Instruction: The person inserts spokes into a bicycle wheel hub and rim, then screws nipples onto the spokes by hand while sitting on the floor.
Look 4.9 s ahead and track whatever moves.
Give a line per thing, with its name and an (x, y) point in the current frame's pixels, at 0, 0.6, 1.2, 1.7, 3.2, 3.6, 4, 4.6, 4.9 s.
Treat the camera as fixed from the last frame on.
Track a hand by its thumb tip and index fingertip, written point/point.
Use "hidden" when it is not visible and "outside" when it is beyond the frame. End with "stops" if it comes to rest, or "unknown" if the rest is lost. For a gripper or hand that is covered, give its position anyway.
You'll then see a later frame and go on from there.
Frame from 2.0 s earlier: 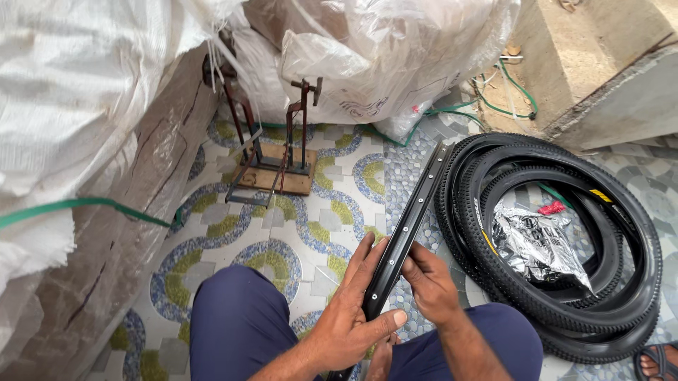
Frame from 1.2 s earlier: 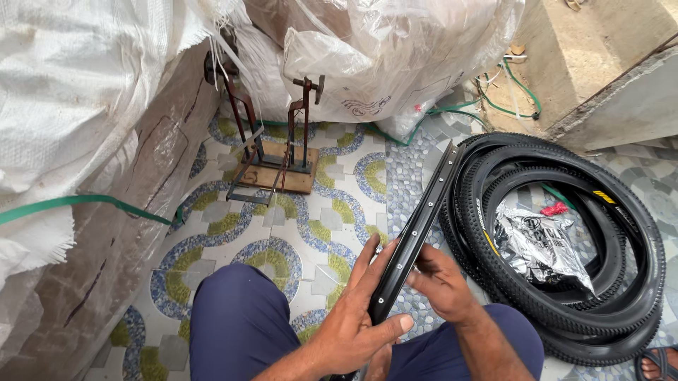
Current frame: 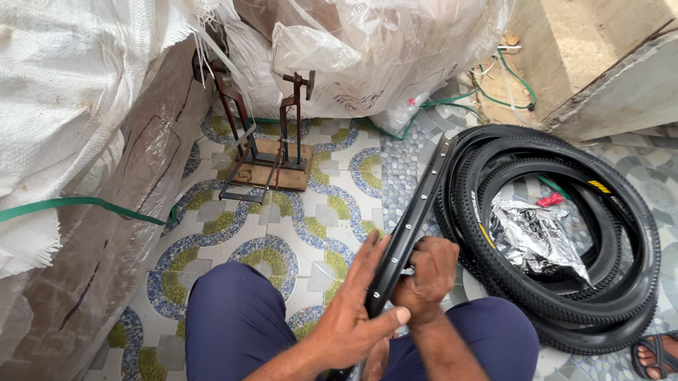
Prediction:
small silver spoke wrench: (408, 271) (411, 261) (416, 264) hidden (408, 270) (404, 275) (401, 279) (396, 286) (399, 285)
left hand: (404, 314)/(382, 236) (403, 315)/(382, 240) (404, 317)/(383, 241) (403, 315)/(381, 238) (406, 313)/(383, 238) (375, 340)/(359, 277) (388, 310)/(370, 235) (404, 323)/(383, 241) (405, 317)/(381, 239)
right hand: (392, 250)/(407, 253) (400, 269)/(391, 248) (391, 267)/(400, 247) (405, 259)/(393, 241) (390, 256)/(407, 257) (399, 248)/(393, 236) (389, 285)/(386, 268) (376, 270)/(396, 273) (398, 274)/(389, 258)

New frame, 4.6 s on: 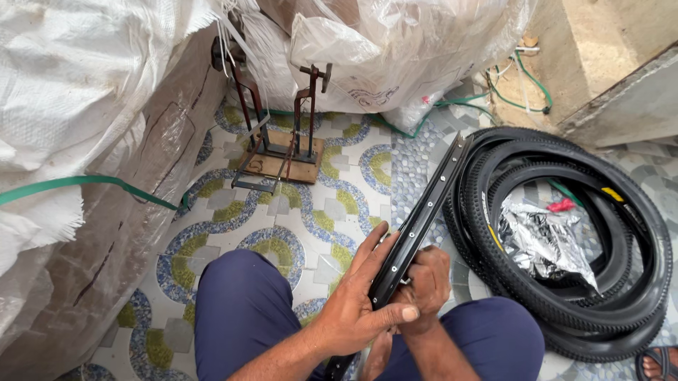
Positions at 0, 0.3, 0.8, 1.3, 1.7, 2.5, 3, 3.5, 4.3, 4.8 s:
small silver spoke wrench: (406, 280) (408, 280) (412, 280) (416, 270) hidden hidden hidden (415, 279) (413, 280) (417, 271)
right hand: (386, 264)/(406, 268) (407, 270)/(398, 254) (392, 265)/(412, 261) (393, 280)/(398, 264) (407, 271)/(396, 256) (405, 275)/(392, 254) (401, 278)/(400, 258) (397, 260)/(414, 265) (394, 264)/(413, 269) (398, 284)/(392, 257)

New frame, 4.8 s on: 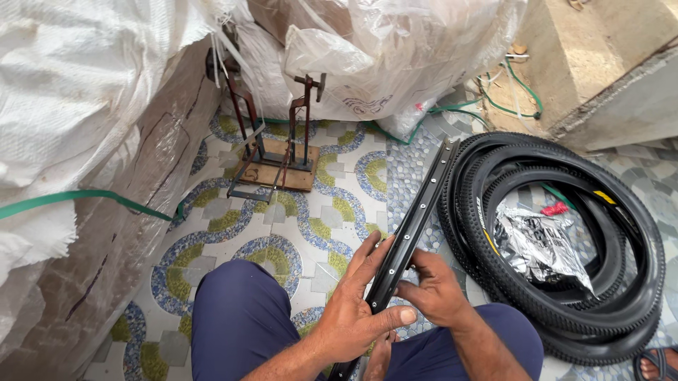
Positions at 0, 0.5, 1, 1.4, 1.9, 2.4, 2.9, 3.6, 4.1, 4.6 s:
left hand: (412, 316)/(389, 238) (415, 316)/(392, 239) (417, 315)/(395, 237) (379, 349)/(367, 280) (397, 321)/(388, 244) (413, 319)/(379, 237) (391, 334)/(373, 248) (391, 331)/(366, 244) (389, 331)/(363, 249) (394, 329)/(369, 246)
right hand: (393, 288)/(386, 262) (398, 278)/(395, 260) (399, 269)/(407, 257) (403, 270)/(397, 261) (404, 289)/(407, 275) (394, 274)/(398, 249) (396, 266)/(390, 249) (395, 265)/(401, 253) (382, 263)/(403, 254) (408, 264)/(394, 242)

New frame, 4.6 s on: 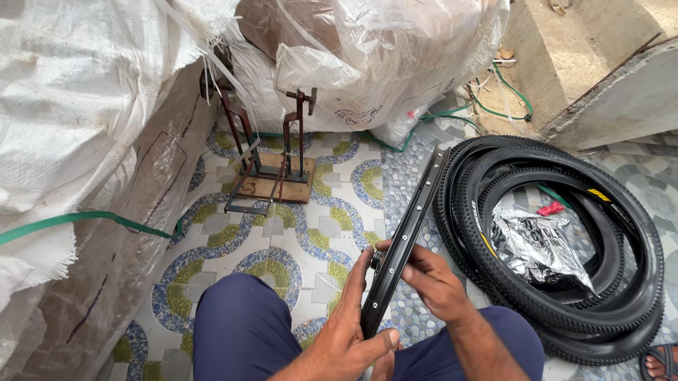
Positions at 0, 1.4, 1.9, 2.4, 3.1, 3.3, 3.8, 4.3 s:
black spoked bicycle wheel: (393, 261) (402, 264) (405, 266) (408, 264) (399, 259) (392, 264) (391, 259) (399, 262)
small silver spoke wrench: hidden (417, 277) (430, 284) (430, 275) (427, 230) (403, 285) (404, 289) (405, 293)
left hand: (392, 336)/(365, 254) (382, 285)/(393, 251) (396, 249)/(415, 269) (362, 247)/(406, 252) (381, 348)/(391, 287) (385, 323)/(380, 258) (397, 319)/(366, 244) (407, 326)/(381, 248)
right hand: (405, 271)/(391, 250) (387, 263)/(408, 252) (402, 285)/(402, 253) (396, 273)/(406, 252) (429, 243)/(430, 227) (405, 291)/(401, 272) (399, 264)/(381, 264) (384, 285)/(400, 274)

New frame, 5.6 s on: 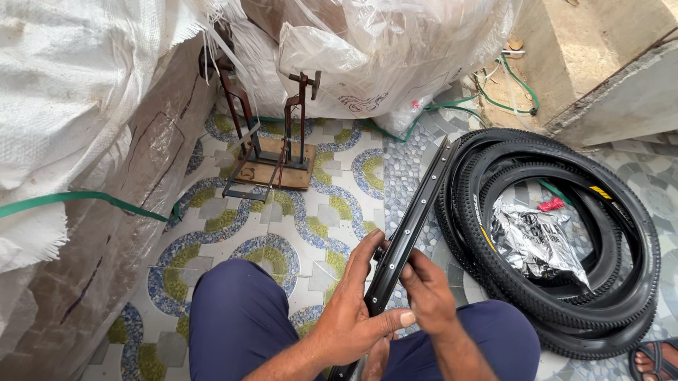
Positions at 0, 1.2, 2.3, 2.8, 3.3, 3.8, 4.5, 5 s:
left hand: (410, 318)/(374, 239) (411, 322)/(372, 242) (380, 339)/(371, 314) (376, 348)/(368, 322) (384, 344)/(370, 319) (382, 342)/(370, 320) (375, 352)/(378, 298) (390, 324)/(385, 250)
right hand: (403, 267)/(388, 249) (399, 275)/(403, 263) (391, 302)/(385, 271) (393, 290)/(392, 274) (375, 285)/(392, 277) (399, 290)/(385, 265) (422, 247)/(406, 245) (413, 280)/(411, 263)

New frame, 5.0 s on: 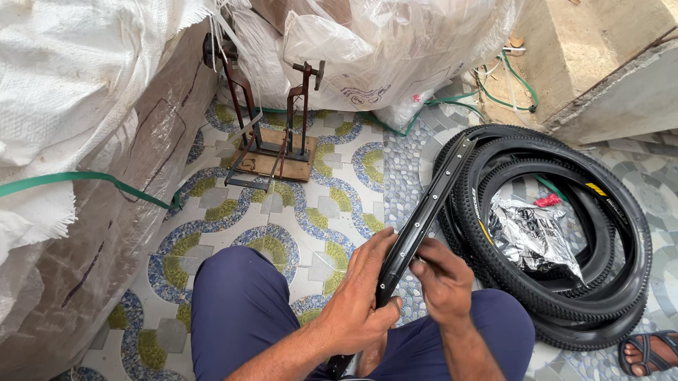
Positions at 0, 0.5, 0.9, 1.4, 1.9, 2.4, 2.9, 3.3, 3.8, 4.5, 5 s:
black spoked bicycle wheel: (407, 241) (409, 242) (410, 236) (407, 246) (405, 240) (419, 250) (420, 250) (429, 252) (425, 253) (410, 241) (405, 243)
small silver spoke wrench: hidden (420, 265) (427, 245) (435, 224) (438, 239) (442, 255) (446, 272) hidden hidden (421, 258) hidden
left hand: (394, 307)/(390, 235) (397, 305)/(382, 228) (388, 322)/(377, 244) (371, 324)/(373, 280) (370, 313)/(362, 274) (385, 337)/(378, 287) (405, 234)/(430, 237) (419, 234)/(438, 257) (383, 218)/(432, 243) (386, 311)/(395, 246) (387, 318)/(372, 228)
right hand: (416, 266)/(414, 250) (397, 250)/(419, 244) (419, 253)/(416, 236) (435, 239)/(445, 224) (418, 242)/(417, 224) (413, 241)/(427, 225) (426, 256)/(435, 234) (426, 270)/(430, 231) (409, 251)/(430, 242) (418, 275)/(428, 246) (407, 249)/(388, 235)

